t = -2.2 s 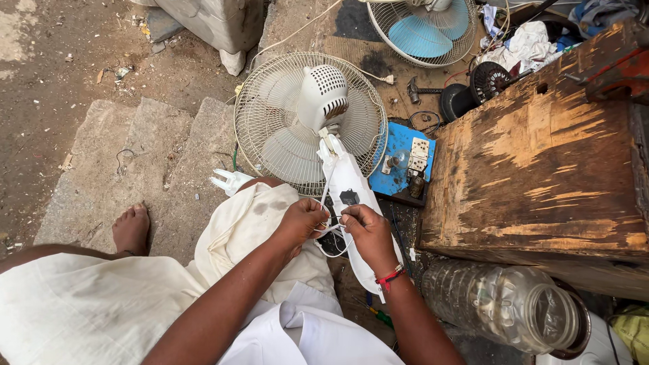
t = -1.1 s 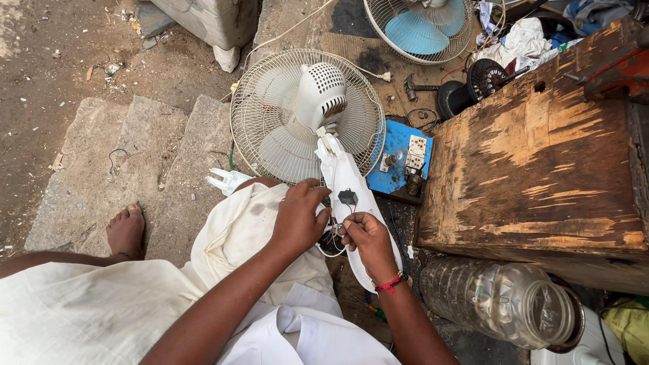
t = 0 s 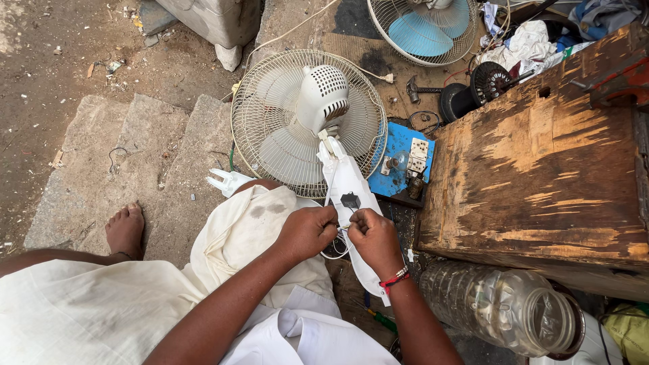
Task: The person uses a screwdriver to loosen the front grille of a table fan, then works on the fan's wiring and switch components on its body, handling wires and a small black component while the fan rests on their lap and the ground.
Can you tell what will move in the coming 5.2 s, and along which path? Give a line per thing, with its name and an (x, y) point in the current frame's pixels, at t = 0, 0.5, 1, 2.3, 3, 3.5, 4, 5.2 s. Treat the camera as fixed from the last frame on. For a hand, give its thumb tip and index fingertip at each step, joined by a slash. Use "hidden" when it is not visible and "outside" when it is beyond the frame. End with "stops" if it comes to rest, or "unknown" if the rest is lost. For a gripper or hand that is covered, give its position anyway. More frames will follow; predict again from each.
white power cord with wire ends: (336, 233) (334, 236) (322, 235) (328, 239) (331, 238) (332, 237) (338, 237) (329, 234)
left hand: (332, 227)/(331, 225) (334, 230)/(333, 227) (321, 236)/(322, 233) (337, 217)/(339, 216) (340, 209)/(342, 212) (342, 207)/(344, 212) (344, 223)/(342, 216) (338, 210)/(338, 209)
right hand: (351, 225)/(352, 222) (343, 229)/(344, 226) (331, 235)/(333, 228) (330, 235)/(335, 221) (335, 225)/(332, 221) (339, 222)/(341, 219) (353, 221)/(353, 218) (339, 220)/(339, 221)

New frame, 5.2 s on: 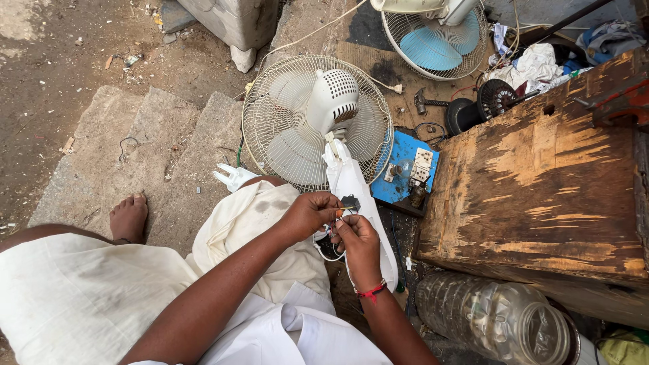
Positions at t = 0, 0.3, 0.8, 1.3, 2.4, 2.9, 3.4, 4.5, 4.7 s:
white power cord with wire ends: (329, 235) (331, 236) (330, 232) (321, 237) (336, 243) (337, 246) (334, 242) (336, 234) (341, 237)
left hand: (340, 212)/(339, 212) (341, 213)/(341, 213) (339, 213)/(340, 209) (327, 218)/(329, 212) (349, 226)/(346, 220) (350, 230)/(348, 224) (338, 225)/(336, 222) (329, 219)/(325, 207) (334, 231)/(329, 211)
right hand: (340, 222)/(339, 223) (346, 224)/(345, 226) (342, 224)/(342, 225) (332, 228)/(332, 227) (397, 240)/(398, 235) (378, 245)/(388, 231) (379, 242)/(388, 229) (345, 263)/(350, 243) (356, 261)/(356, 242)

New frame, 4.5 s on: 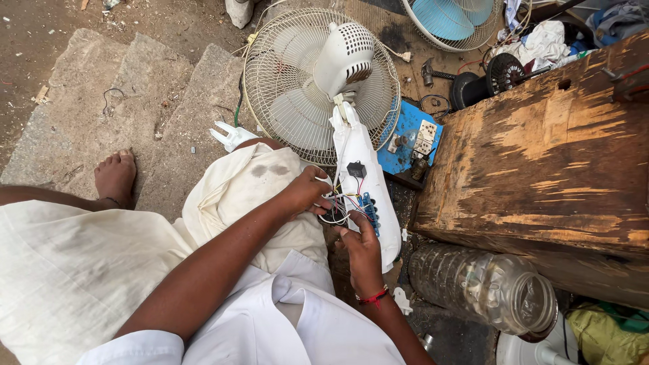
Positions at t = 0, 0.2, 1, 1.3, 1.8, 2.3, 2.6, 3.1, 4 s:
white power cord with wire ends: (336, 203) (341, 206) (342, 203) (338, 205) (340, 194) (335, 194) (331, 203) (347, 215) (370, 177)
left hand: (329, 187)/(325, 176) (334, 200)/(329, 180) (334, 198)/(340, 188) (331, 193)/(332, 194) (355, 177)/(357, 176) (331, 176)/(331, 173) (310, 232)/(309, 219) (336, 201)/(347, 175) (353, 163)/(345, 147)
right hand: (344, 231)/(349, 212) (356, 229)/(356, 211) (362, 227)/(361, 215) (337, 244)/(334, 230) (314, 234)/(322, 208) (329, 200)/(316, 197) (334, 201)/(323, 195) (349, 230)/(346, 214) (390, 193)/(388, 191)

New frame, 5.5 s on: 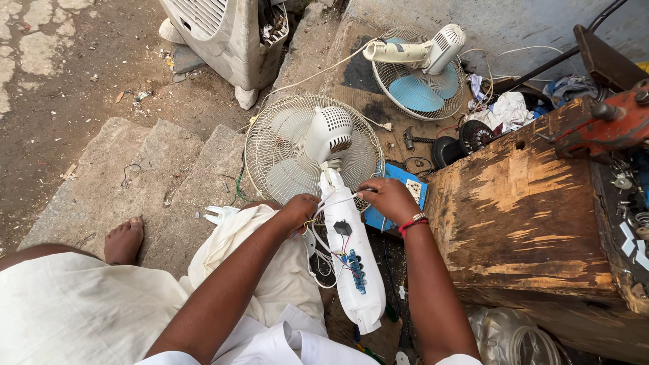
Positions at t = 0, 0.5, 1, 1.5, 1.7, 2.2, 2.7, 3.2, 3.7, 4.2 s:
white power cord with wire ends: (330, 204) (318, 199) (314, 199) (312, 221) (312, 216) (320, 202) (324, 217) (329, 217) (338, 227) (344, 226)
left hand: (320, 207)/(331, 207) (322, 212)/(317, 211) (313, 209)/(311, 203) (324, 198)/(318, 207) (323, 195)/(317, 208) (311, 209)/(317, 217) (324, 232)/(319, 233) (324, 251)/(325, 243) (330, 250)/(331, 244) (337, 249)/(336, 241)
right hand: (358, 195)/(358, 190) (317, 174)/(317, 163) (308, 195)/(307, 185) (321, 222)/(323, 214) (324, 215)/(331, 211) (334, 195)/(332, 191) (352, 168)/(345, 166) (352, 168)/(348, 166) (334, 201)/(334, 197) (349, 205)/(346, 196)

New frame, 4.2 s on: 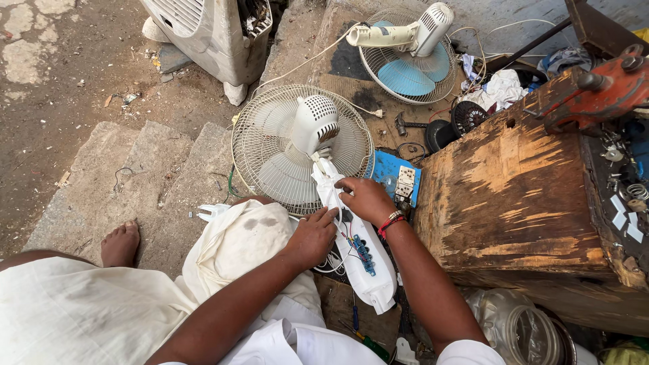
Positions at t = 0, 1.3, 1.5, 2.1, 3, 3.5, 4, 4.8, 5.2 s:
white power cord with wire ends: (339, 216) (343, 235) (341, 237) (337, 239) (330, 250) (329, 252) (334, 253) stops
left hand: (333, 240)/(332, 232) (339, 245)/(338, 238) (340, 246)/(339, 239) (335, 249)/(336, 243) (336, 227)/(327, 234) (338, 217)/(336, 224) (339, 218)/(345, 228) (333, 227)/(336, 233) (338, 230)/(342, 237)
right hand: (342, 195)/(339, 186) (352, 209)/(348, 201) (353, 210)/(349, 201) (349, 210)/(346, 195) (344, 227)/(344, 218) (349, 231)/(342, 224) (350, 232)/(348, 227) (360, 214)/(352, 198) (362, 202)/(358, 190)

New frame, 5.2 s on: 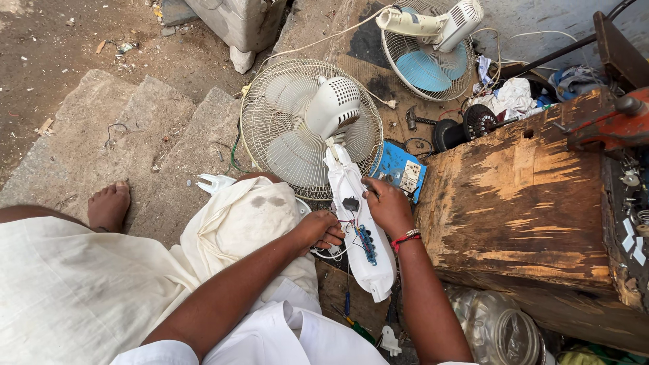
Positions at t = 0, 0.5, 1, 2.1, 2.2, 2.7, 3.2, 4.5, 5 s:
white power cord with wire ends: (333, 241) (333, 241) (335, 238) (330, 235) (330, 233) (325, 209) (317, 204) (331, 215) (331, 226)
left hand: (338, 217)/(341, 224) (346, 216)/(347, 217) (348, 212)/(347, 218) (331, 205)/(333, 218) (328, 206)/(330, 219) (322, 217)/(324, 228) (322, 224)/(322, 225) (335, 209)/(315, 188) (335, 203)/(333, 193)
right hand: (367, 193)/(364, 180) (377, 196)/(369, 188) (370, 189)/(366, 180) (354, 163)/(343, 166) (349, 162)/(341, 163) (333, 200)/(343, 194) (336, 192)/(341, 180) (359, 192)/(362, 192) (358, 182)/(357, 181)

